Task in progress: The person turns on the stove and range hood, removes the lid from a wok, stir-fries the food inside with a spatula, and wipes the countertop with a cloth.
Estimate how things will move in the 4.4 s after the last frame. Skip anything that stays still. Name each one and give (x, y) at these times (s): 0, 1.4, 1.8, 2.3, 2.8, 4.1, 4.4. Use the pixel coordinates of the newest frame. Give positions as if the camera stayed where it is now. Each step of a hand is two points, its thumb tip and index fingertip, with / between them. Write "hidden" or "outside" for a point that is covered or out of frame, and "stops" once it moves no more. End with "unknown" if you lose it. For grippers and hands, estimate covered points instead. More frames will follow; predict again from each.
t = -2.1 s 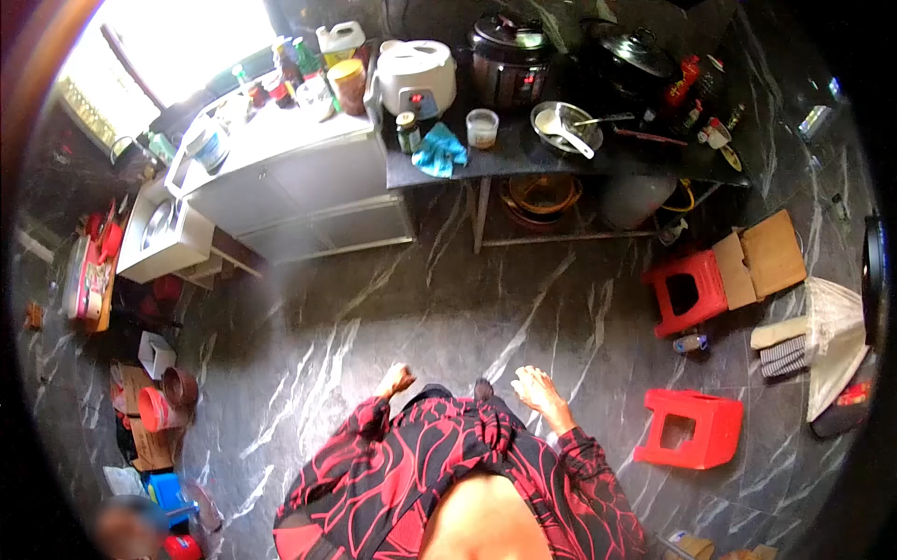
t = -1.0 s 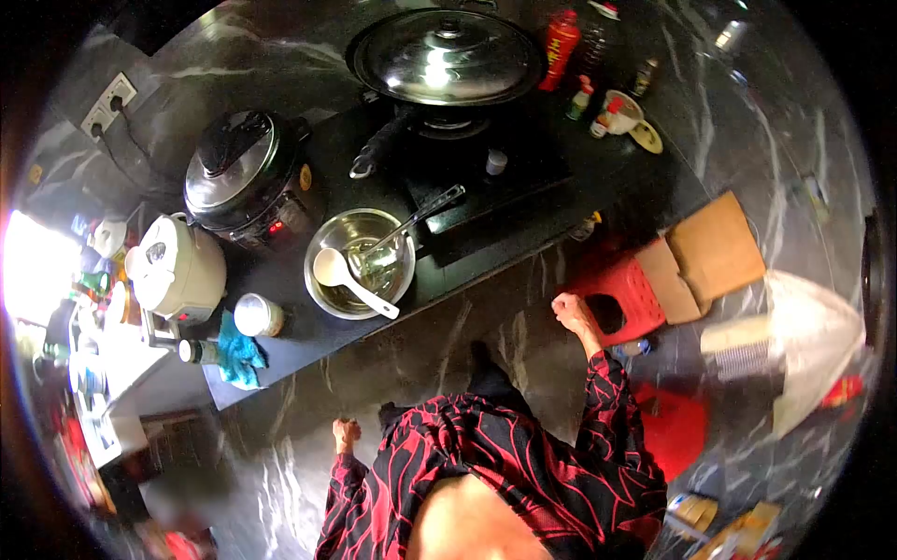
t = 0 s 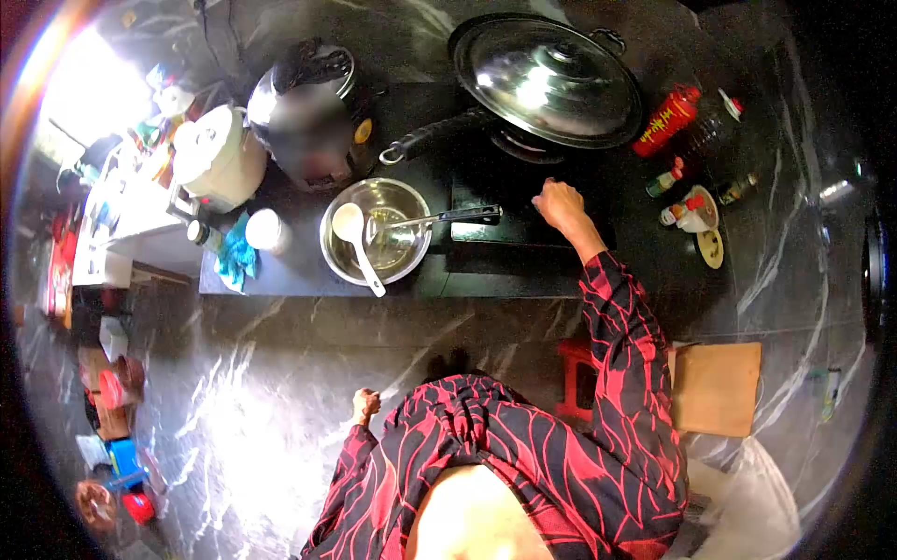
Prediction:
round stove knob: (551, 188) (542, 210) (543, 206) (542, 200) (530, 242) stops
left hand: (377, 391)/(377, 398) (406, 399)/(403, 402) (404, 398)/(402, 401) (407, 402)/(405, 404) (394, 400)/(393, 405) (393, 408)/(398, 410) (386, 400)/(390, 403)
right hand: (533, 203)/(547, 190) (552, 212)/(544, 201) (554, 209)/(546, 197) (552, 203)/(545, 192) (537, 200)/(528, 182) unknown

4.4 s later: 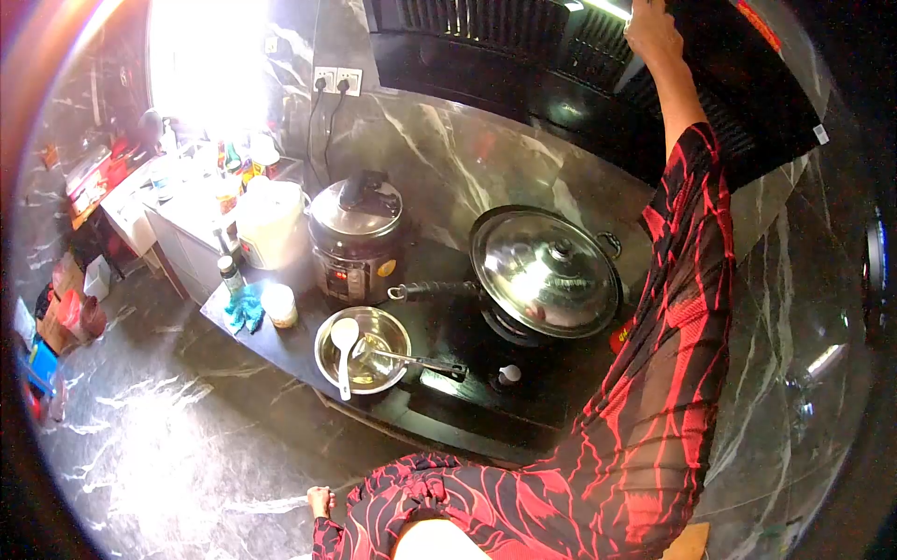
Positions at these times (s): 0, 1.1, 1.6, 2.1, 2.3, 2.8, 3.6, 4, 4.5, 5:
steel wok lid: (547, 272) (547, 272) (547, 272) (547, 272) (547, 272) (536, 271) (702, 373) (752, 470) (717, 497) outside
left hand: (326, 487)/(330, 491) (321, 478)/(321, 480) (316, 472)/(315, 474) (321, 468)/(317, 467) (319, 467)/(320, 472) (315, 492)/(313, 492) (322, 474)/(319, 477) (335, 479)/(329, 477) (396, 496)/(389, 496) (435, 474)/(428, 480)
right hand: (633, 10)/outside (628, 15)/outside (639, 13)/outside (627, 23)/(631, 3) (594, 59)/(598, 51) (554, 243)/(559, 238) (738, 354)/(745, 355) (760, 454)/(766, 438) (717, 490)/(719, 482) (652, 539)/(657, 534)

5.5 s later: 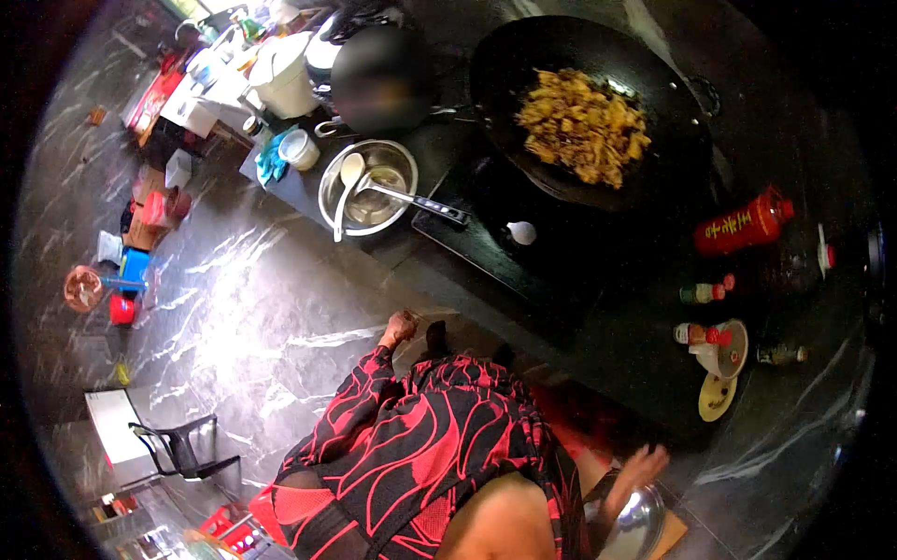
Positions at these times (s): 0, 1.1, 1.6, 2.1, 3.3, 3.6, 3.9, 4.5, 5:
white plastic ladle: (346, 190) (339, 181) (268, 143) (301, 29) (307, 97) (284, 146) (285, 77) (354, 24) (355, 23)
metal spatula with black handle: (411, 199) (392, 193) (367, 186) (362, 180) (383, 190) (378, 190) (377, 192) (372, 206) (377, 216)
left hand: (418, 318)/(415, 324) (310, 232)/(319, 236) (248, 186)/(256, 190) (264, 64)/(276, 68) (249, 135)/(263, 143) (247, 176)/(256, 184) (234, 125)/(247, 132) (322, 47)/(325, 51) (321, 49)/(329, 56)
right hand: (642, 453)/(652, 453) (419, 211)/(418, 195) (392, 201)/(394, 182) (326, 235)/(327, 222) (419, 211)/(424, 188) (413, 215)/(415, 209) (404, 236)/(409, 233) (395, 266)/(401, 263) (403, 280)/(408, 273)

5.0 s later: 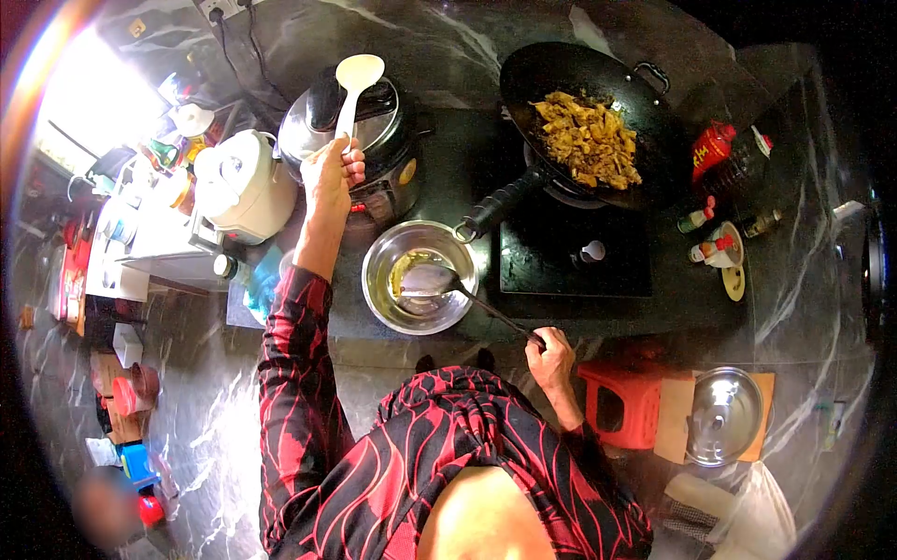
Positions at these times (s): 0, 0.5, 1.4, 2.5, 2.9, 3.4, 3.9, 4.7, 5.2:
metal spatula with black handle: (476, 300) (471, 302) (505, 322) (653, 142) (677, 186) (617, 147) (655, 134) (676, 157) (675, 172)
left hand: (344, 134)/(353, 142) (343, 144)/(349, 151) (345, 266)/(352, 268) (511, 221)/(465, 179) (518, 195)/(506, 179) (519, 193)/(513, 186) stops
right hand: (536, 341)/(537, 333) (533, 344)/(536, 335) (562, 362)/(565, 358) (735, 169)/(733, 156) (739, 176)/(734, 170) (660, 164)/(658, 157) (707, 159)/(710, 159) (722, 151)/(721, 145) (727, 166)/(725, 159)

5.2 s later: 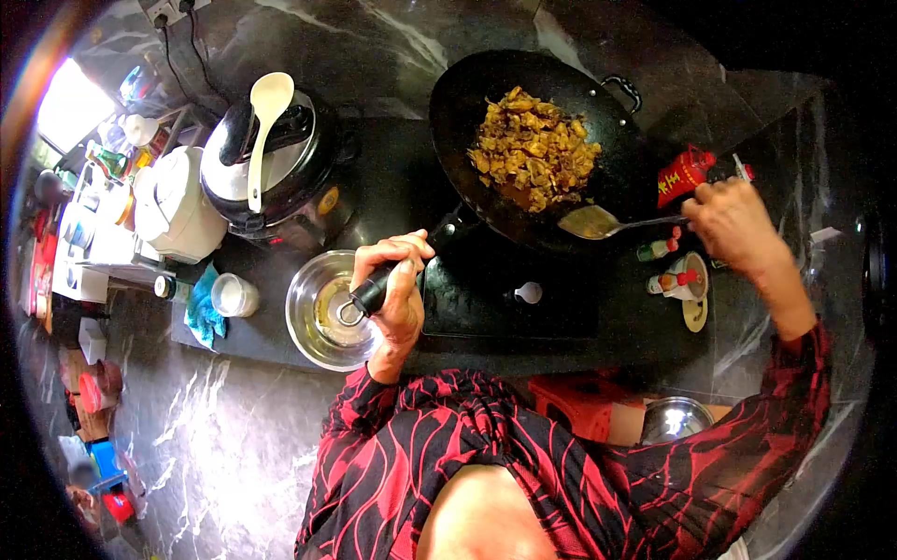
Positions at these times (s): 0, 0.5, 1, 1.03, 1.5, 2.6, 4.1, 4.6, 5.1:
metal spatula with black handle: (628, 224) (601, 165) (605, 128) (602, 127) (585, 144) (592, 171) (575, 120) (673, 174) (624, 194)
right hand: (696, 220)/(695, 211) (657, 181)/(656, 175) (657, 143)/(663, 139) (654, 139)/(660, 136) (640, 146)/(651, 137) (657, 202)/(678, 202) (618, 144)/(620, 160) (733, 217)/(734, 237) (688, 229)/(695, 243)

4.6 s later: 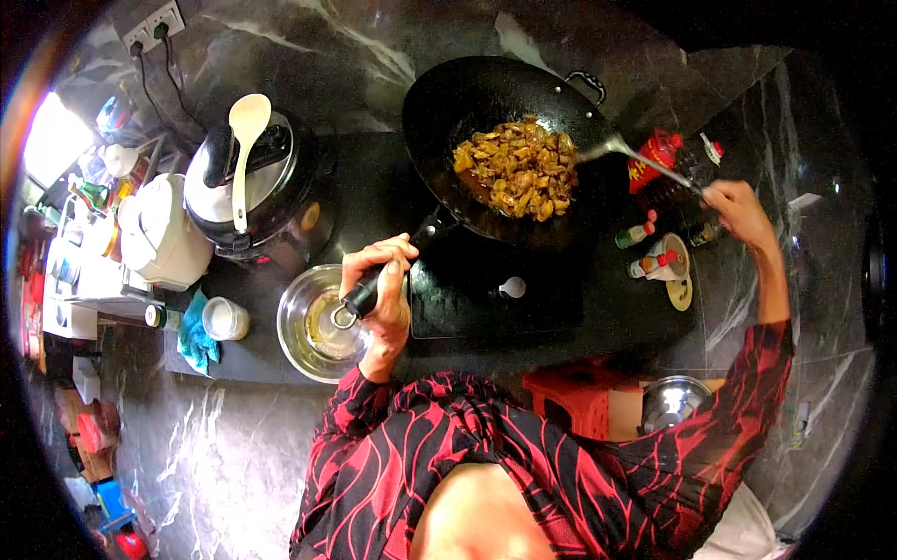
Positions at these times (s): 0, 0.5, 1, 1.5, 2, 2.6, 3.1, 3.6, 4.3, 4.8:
metal spatula with black handle: (639, 157) (594, 181) (584, 158) (561, 219) (566, 151) (533, 125) (528, 139) (543, 135) (609, 214) (575, 153)
black long-handled wok: (510, 151) (519, 152) (520, 153) (519, 155) (516, 155) (519, 155) (517, 152) (519, 155) (522, 155) (534, 160)
right hand: (702, 190)/(706, 209) (659, 207)/(668, 220) (636, 184)/(643, 187) (628, 211)/(633, 208) (628, 174)/(636, 172) (578, 149)/(565, 138) (590, 165)/(574, 154) (596, 166)/(583, 154) (660, 266)/(651, 250) (616, 204)/(605, 188)

